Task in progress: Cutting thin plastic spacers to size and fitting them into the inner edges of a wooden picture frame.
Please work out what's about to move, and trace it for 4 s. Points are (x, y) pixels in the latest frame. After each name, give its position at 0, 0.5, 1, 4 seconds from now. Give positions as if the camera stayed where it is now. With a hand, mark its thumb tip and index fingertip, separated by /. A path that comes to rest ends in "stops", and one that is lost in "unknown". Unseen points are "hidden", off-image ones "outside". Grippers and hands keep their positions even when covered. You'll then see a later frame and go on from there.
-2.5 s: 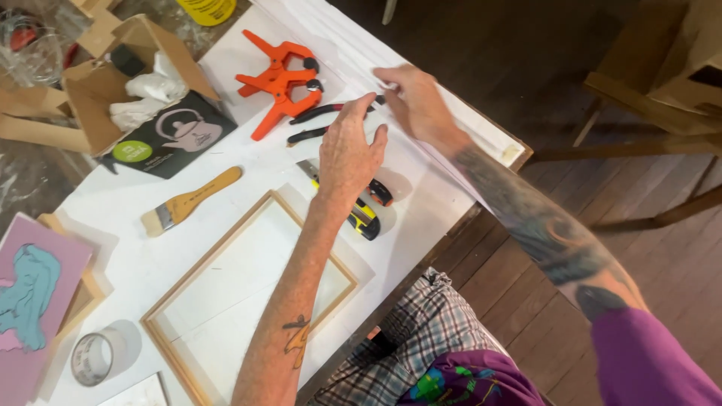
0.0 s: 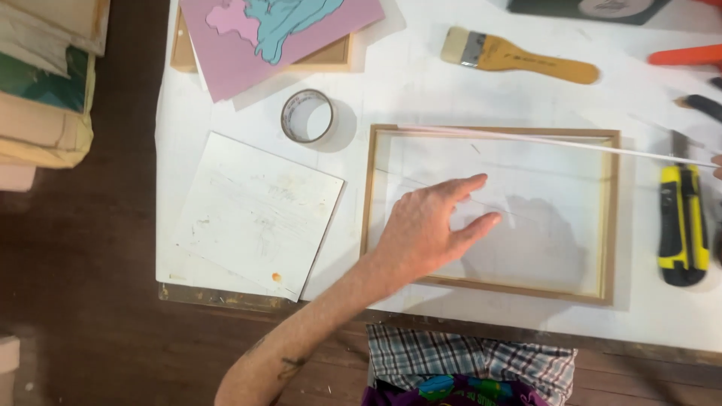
thin white plastic spacer strip: hidden (506, 147) (535, 154) (554, 304)
left hand: (496, 220)/(483, 179) (486, 208)/(443, 148) (481, 198)/(447, 142) (530, 299)/(533, 290)

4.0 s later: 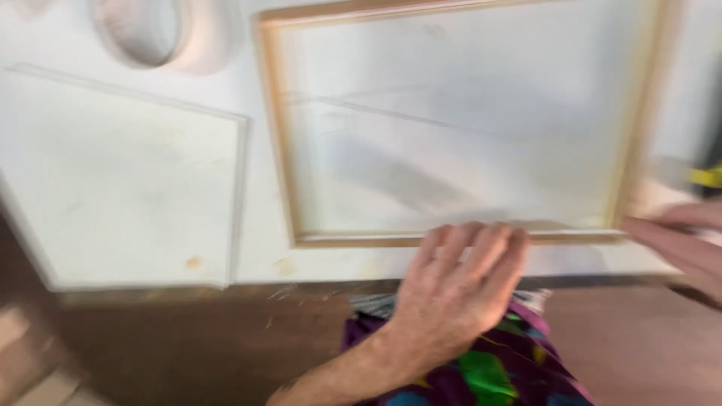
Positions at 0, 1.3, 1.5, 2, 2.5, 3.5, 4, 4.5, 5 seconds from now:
yellow and black utility knife: (711, 164) outside outside outside (686, 388) (637, 343) (641, 342) (635, 343) (679, 385)
thin white plastic spacer strip: (541, 233) (632, 232) (609, 231) (609, 235) (612, 233) (480, 236) (483, 234) (482, 236) (471, 238)
left hand: (512, 249)/(517, 234) (566, 237)/(603, 231) (566, 241)/(587, 227) (568, 239)/(591, 233) (576, 238)/(589, 232) (591, 236)/(609, 235) (587, 235)/(609, 237) (589, 236)/(611, 236) (598, 248)/(598, 227)
right hand: (674, 249)/(632, 222) outside outside outside/(701, 376) outside/(703, 395) outside/(601, 320) outside/(610, 315) (605, 362)/(616, 310) (704, 356)/(652, 301)

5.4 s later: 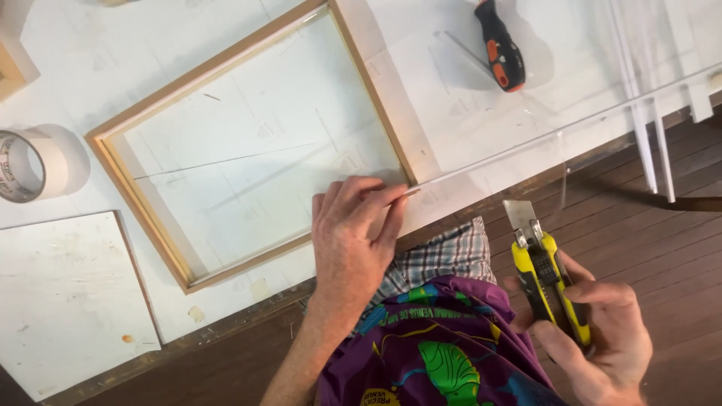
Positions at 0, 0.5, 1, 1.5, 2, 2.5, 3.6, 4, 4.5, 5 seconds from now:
yellow and black utility knife: (547, 284) (541, 296) (525, 286) (488, 257) (471, 250) (471, 254) (473, 254) (474, 260) (507, 247) (466, 203)
thin white plastic spacer strip: (305, 235) (304, 237) (338, 261) (339, 246) (334, 253) (335, 257) (328, 265) (329, 269) (324, 273) (320, 281)
left hand: (405, 202)/(403, 190) (403, 197)/(405, 189) (435, 221)/(442, 214) (426, 209)/(430, 205) (423, 211)/(429, 205) (428, 214)/(432, 208) (415, 211)/(412, 220) (414, 216)/(410, 222) (407, 222)/(407, 226) (402, 225)/(406, 230)
right hand: (542, 324)/(565, 299) (532, 325)/(571, 287) (513, 302)/(531, 264) (493, 280)/(490, 246) (479, 279)/(471, 243) (476, 287)/(471, 244) (475, 292)/(473, 239) (472, 295)/(474, 237) (482, 264)/(507, 219) (450, 218)/(457, 184)

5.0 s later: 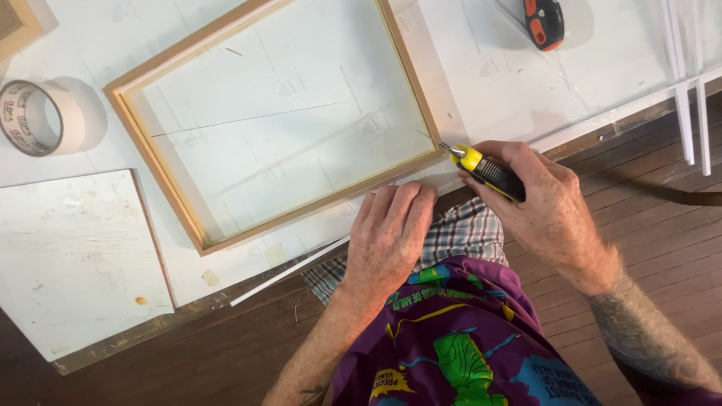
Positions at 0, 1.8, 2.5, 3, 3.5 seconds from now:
yellow and black utility knife: (487, 170) (488, 162) (597, 112) outside outside
thin white plastic spacer strip: (336, 245) hidden (399, 271) (558, 215) outside
long white spacer offcut: (609, 113) (609, 113) outside outside outside
right hand: (470, 186)/(480, 150) (474, 177)/(476, 133) (532, 156)/(573, 93) outside outside

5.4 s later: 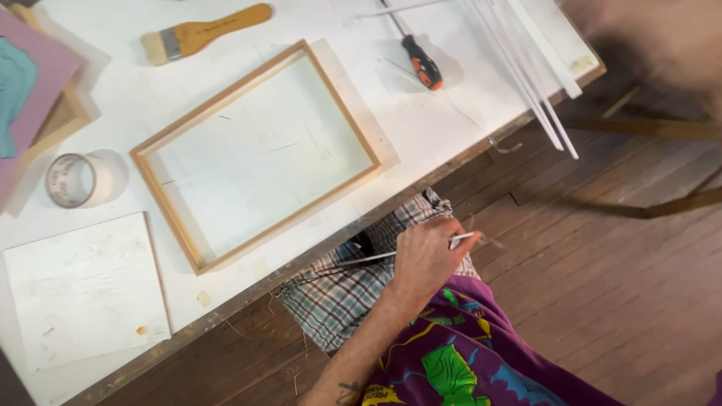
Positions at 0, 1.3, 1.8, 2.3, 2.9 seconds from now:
yellow and black utility knife: hidden (480, 91) (527, 106) (583, 94) (673, 123)
thin white plastic spacer strip: (389, 255) (369, 233) (373, 203) (393, 170) (416, 172)
short white spacer offcut: (400, 69) (400, 69) (450, 94) (488, 119) (520, 114)
left hand: (472, 236)/(461, 236) (447, 180)/(447, 168) (452, 155)/(442, 136) (455, 134)/(457, 130) (507, 138)/(493, 139)

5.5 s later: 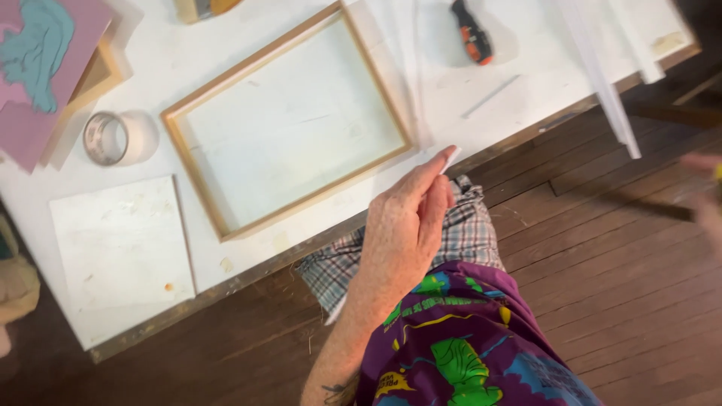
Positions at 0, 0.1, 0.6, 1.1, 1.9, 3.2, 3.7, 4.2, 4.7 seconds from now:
yellow and black utility knife: (718, 173) (675, 199) (537, 166) (478, 150) (459, 133) (457, 232) (443, 276) (435, 289) (428, 241)
thin white plastic spacer strip: (389, 235) (411, 209) (408, 200) (339, 271) (390, 213) (319, 253) (328, 271) (302, 287) (287, 265)
left hand: (444, 183)/(455, 150) (434, 188)/(444, 155) (408, 209)/(428, 179) (395, 228)/(394, 191) (377, 226)/(396, 197) (363, 250)/(376, 245) (372, 277)/(382, 268) (376, 299)/(396, 289) (385, 271)/(394, 263)
right hand: (691, 198)/(677, 157) (620, 198)/(626, 189) (476, 192)/(494, 174) (421, 200)/(443, 169) (412, 180)/(426, 153) (448, 244)/(439, 202) (408, 297)/(422, 258) (406, 305)/(418, 273) (406, 275)/(409, 241)

